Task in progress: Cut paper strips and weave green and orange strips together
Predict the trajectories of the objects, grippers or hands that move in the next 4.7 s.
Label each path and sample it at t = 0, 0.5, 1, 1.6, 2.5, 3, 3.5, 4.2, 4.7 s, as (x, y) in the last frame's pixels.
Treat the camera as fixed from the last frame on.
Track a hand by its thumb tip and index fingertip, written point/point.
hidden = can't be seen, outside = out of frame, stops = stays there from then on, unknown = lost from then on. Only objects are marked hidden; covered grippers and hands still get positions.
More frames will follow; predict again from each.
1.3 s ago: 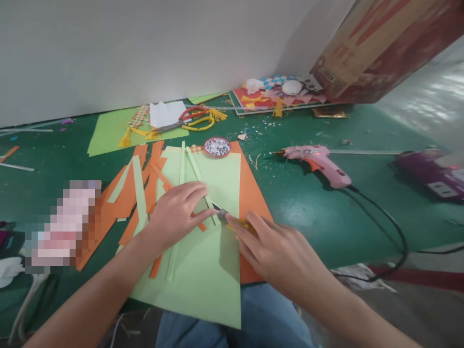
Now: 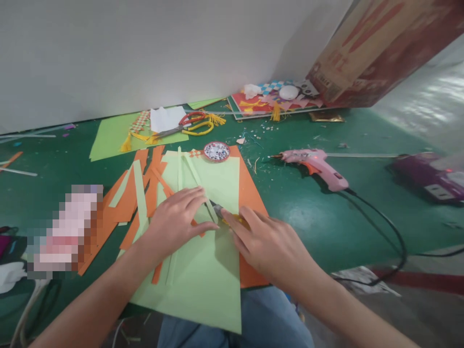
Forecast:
yellow utility knife: (239, 221) (245, 232) (246, 233) (246, 231) (243, 224) (245, 229) (239, 215) (244, 228) (242, 223)
light green paper strip: (200, 186) (205, 196) (204, 195) (205, 197) (211, 205) (212, 208) (212, 208) (217, 223) (216, 221)
left hand: (219, 227)/(207, 199) (221, 224)/(210, 210) (230, 233)/(213, 204) (227, 229)/(208, 198) (229, 232)/(214, 206) (226, 230)/(210, 195) (226, 229)/(211, 195) (225, 231)/(207, 192) (226, 231)/(207, 190)
right hand: (241, 227)/(225, 211) (248, 242)/(230, 224) (248, 242)/(231, 224) (248, 239)/(231, 222) (242, 229)/(228, 214) (246, 236)/(229, 220) (238, 221)/(225, 207) (247, 237)/(230, 220) (245, 231)/(228, 215)

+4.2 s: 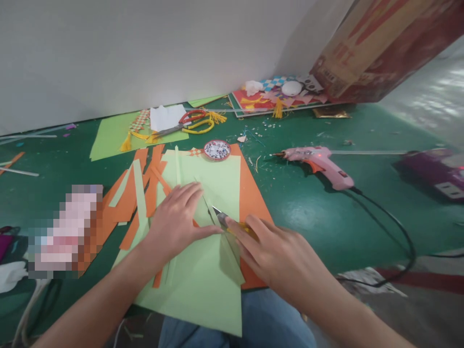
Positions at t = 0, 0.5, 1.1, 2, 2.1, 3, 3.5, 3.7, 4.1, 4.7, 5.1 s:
yellow utility knife: (244, 228) (242, 224) (243, 226) (236, 213) (237, 215) (236, 214) (234, 208) (232, 204) (232, 200) (239, 193) (244, 204)
light green paper strip: (217, 223) (216, 221) (215, 218) (214, 217) (214, 218) (213, 219) (212, 219) (212, 219) (212, 219) (207, 220) (206, 223)
left hand: (225, 232)/(207, 191) (226, 231)/(207, 189) (221, 225)/(209, 201) (221, 225)/(210, 199) (222, 226)/(211, 198) (221, 223)/(208, 189) (219, 221)/(207, 192) (218, 221)/(205, 197) (216, 220)/(207, 193) (201, 200)/(194, 180) (176, 188)/(180, 179)
right hand: (247, 237)/(230, 220) (245, 231)/(228, 215) (244, 234)/(227, 217) (236, 219)/(223, 205) (238, 222)/(224, 207) (235, 220)/(221, 206) (232, 216)/(219, 201) (230, 211)/(218, 196) (228, 206)/(216, 191) (238, 193)/(231, 177) (203, 251)/(197, 224)

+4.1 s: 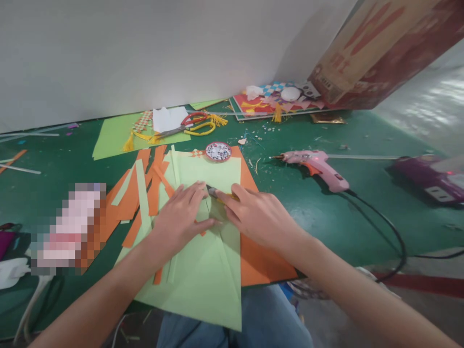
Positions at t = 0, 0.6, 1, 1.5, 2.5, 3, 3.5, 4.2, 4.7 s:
yellow utility knife: (234, 199) (241, 193) (247, 202) (247, 202) (247, 202) (247, 202) (247, 202) (247, 202) (232, 186)
light green paper strip: (214, 218) (209, 218) (208, 222) (197, 199) (203, 142) (211, 140) (212, 145) (188, 179) (187, 183)
orange paper strip: (173, 192) (173, 192) (173, 192) (166, 192) (160, 189) (165, 191) (162, 186) (163, 191) (163, 191)
left hand: (218, 220)/(208, 193) (204, 199)/(197, 180) (180, 187)/(183, 179) (161, 180)/(165, 183) (180, 180)/(179, 191) (182, 184)/(181, 190) (202, 219)/(202, 209) (193, 205)/(185, 217) (202, 212)/(200, 216)
right hand: (229, 206)/(217, 191) (239, 193)/(233, 177) (205, 249)/(199, 223) (193, 186)/(189, 184) (188, 173)/(194, 187) (204, 156)/(209, 169) (204, 155)/(219, 170) (194, 190)/(199, 198) (225, 179)/(225, 178)

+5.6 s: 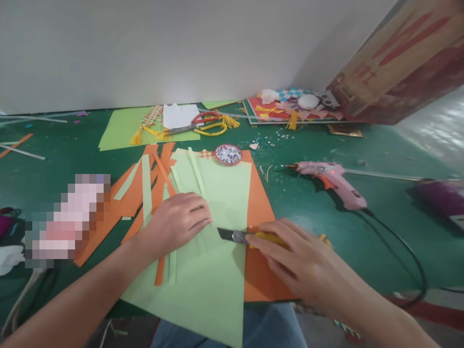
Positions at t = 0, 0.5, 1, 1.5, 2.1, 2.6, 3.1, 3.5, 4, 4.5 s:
yellow utility knife: (267, 239) (264, 238) (254, 252) (254, 244) (248, 228) (244, 220) (251, 231) (252, 231) (246, 218) (244, 221)
light green paper strip: (201, 184) (201, 183) (200, 183) (200, 183) (201, 183) (201, 183) (204, 186) (205, 186) (204, 186) (206, 193)
left hand: (213, 217)/(209, 221) (213, 218)/(209, 221) (213, 217)/(209, 223) (215, 218)/(209, 222) (215, 218)/(209, 222) (213, 217)/(209, 222) (216, 225)/(215, 225) (221, 227)/(210, 201) (221, 227)/(211, 202) (223, 228)/(211, 208)
right hand: (270, 246)/(247, 240) (265, 247)/(242, 238) (256, 260)/(234, 244) (253, 251)/(234, 238) (246, 236)/(231, 225) (243, 227)/(228, 218) (248, 240)/(233, 228) (246, 241)/(232, 228) (242, 225)/(228, 215) (241, 229)/(227, 217)

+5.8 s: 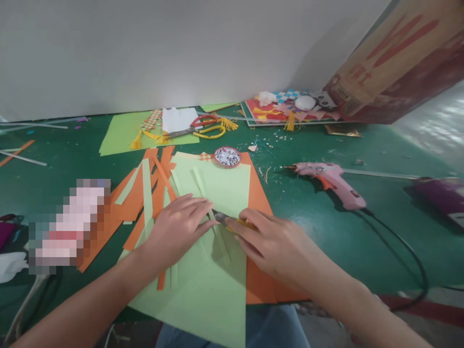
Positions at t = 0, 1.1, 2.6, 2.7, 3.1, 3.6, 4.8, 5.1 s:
yellow utility knife: (244, 224) (237, 214) (235, 207) (235, 207) (238, 217) (237, 213) (237, 205) (237, 205)
light green paper strip: (210, 209) (209, 211) (210, 211) (209, 211) (208, 226) (210, 229) stops
left hand: (217, 220)/(213, 207) (215, 221)/(208, 199) (214, 219)/(208, 199) (214, 219)/(208, 199) (215, 220)/(210, 206) (216, 224)/(206, 194) (193, 203)/(202, 204) (193, 204)/(201, 202)
right hand: (240, 231)/(225, 219) (234, 222)/(221, 213) (230, 213)/(220, 204) (230, 213)/(219, 203) (233, 225)/(220, 214) (233, 220)/(219, 209) (234, 209)/(225, 199) (233, 210)/(225, 200)

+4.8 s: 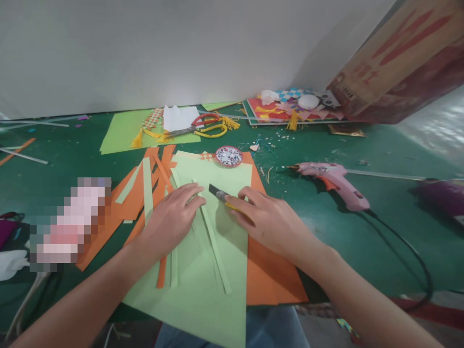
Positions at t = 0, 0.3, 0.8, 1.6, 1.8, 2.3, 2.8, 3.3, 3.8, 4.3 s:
yellow utility knife: (238, 205) (238, 205) (237, 206) (236, 208) (236, 208) (238, 207) (240, 199) (242, 201) (257, 237) (257, 241)
light green paper strip: (210, 232) (212, 232) (207, 217) (191, 183) (187, 170) (191, 171) (201, 191) (202, 191) (196, 192) (199, 195)
left hand: (193, 203)/(202, 203) (193, 203)/(202, 201) (193, 197)/(201, 198) (190, 195)/(191, 201) (193, 197)/(193, 203) (196, 199)/(195, 205) (191, 199)/(194, 199) (209, 222)/(208, 209) (201, 207)/(203, 198) (203, 212)/(205, 207)
right hand: (235, 209)/(226, 199) (234, 210)/(226, 200) (236, 209)/(226, 199) (237, 209)/(224, 200) (237, 208)/(224, 199) (237, 206)/(226, 197) (240, 202)/(230, 193) (241, 204)/(231, 195) (260, 242)/(239, 237) (263, 247)/(239, 240)

